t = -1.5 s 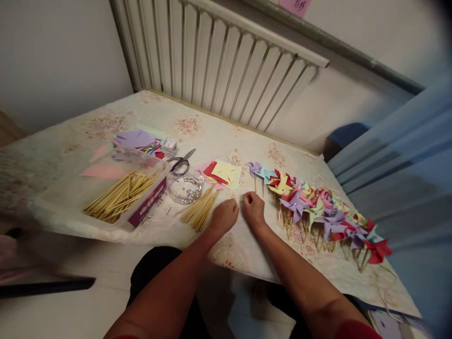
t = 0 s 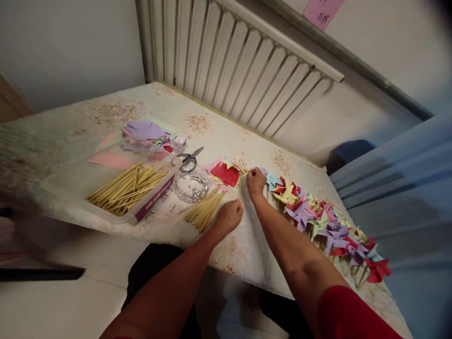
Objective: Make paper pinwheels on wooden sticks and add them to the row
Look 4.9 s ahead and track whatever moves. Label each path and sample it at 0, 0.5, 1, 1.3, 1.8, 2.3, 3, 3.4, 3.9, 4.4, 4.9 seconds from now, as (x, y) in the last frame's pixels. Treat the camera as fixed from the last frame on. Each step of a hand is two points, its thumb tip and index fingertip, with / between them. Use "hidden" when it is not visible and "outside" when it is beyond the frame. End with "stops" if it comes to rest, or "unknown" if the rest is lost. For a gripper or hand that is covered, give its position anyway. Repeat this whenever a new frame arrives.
yellow paper square with diagonal cuts: (242, 170) (247, 165) (250, 182) (247, 193) (248, 201) (249, 205) (250, 207) stops
left hand: (239, 209)/(241, 213) (240, 207)/(240, 209) (244, 195)/(245, 194) (244, 196)/(245, 191) (249, 202)/(248, 192) (253, 207)/(253, 200) (253, 209)/(254, 203) stops
right hand: (252, 173)/(248, 173) (262, 171)/(260, 172) (266, 189)/(268, 192) (261, 203)/(262, 204) (271, 199)/(261, 200) (258, 205)/(260, 210) (256, 207)/(255, 208) (256, 208)/(255, 209) (256, 209)/(255, 209) (256, 209)/(255, 210) (254, 211)/(251, 210)

